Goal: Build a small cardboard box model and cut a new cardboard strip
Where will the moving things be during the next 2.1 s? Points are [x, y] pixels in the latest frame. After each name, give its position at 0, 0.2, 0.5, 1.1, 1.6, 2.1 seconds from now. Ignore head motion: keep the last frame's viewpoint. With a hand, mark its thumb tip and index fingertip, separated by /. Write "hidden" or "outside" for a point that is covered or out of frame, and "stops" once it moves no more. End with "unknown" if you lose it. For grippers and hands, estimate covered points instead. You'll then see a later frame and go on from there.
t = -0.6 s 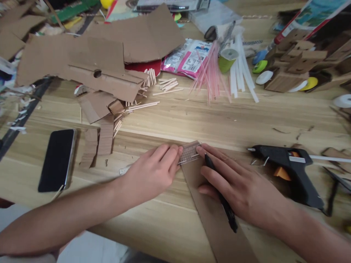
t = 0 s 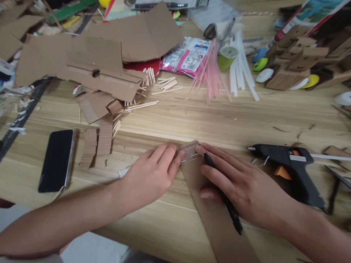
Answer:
black pen: [224, 195] [229, 196] [278, 172] [223, 115] [217, 117] [215, 116]
right hand: [200, 186]/[202, 174] [202, 181]/[201, 172] [230, 152]/[202, 152] [189, 127]/[200, 132] [188, 129]/[198, 133] [188, 129]/[198, 133]

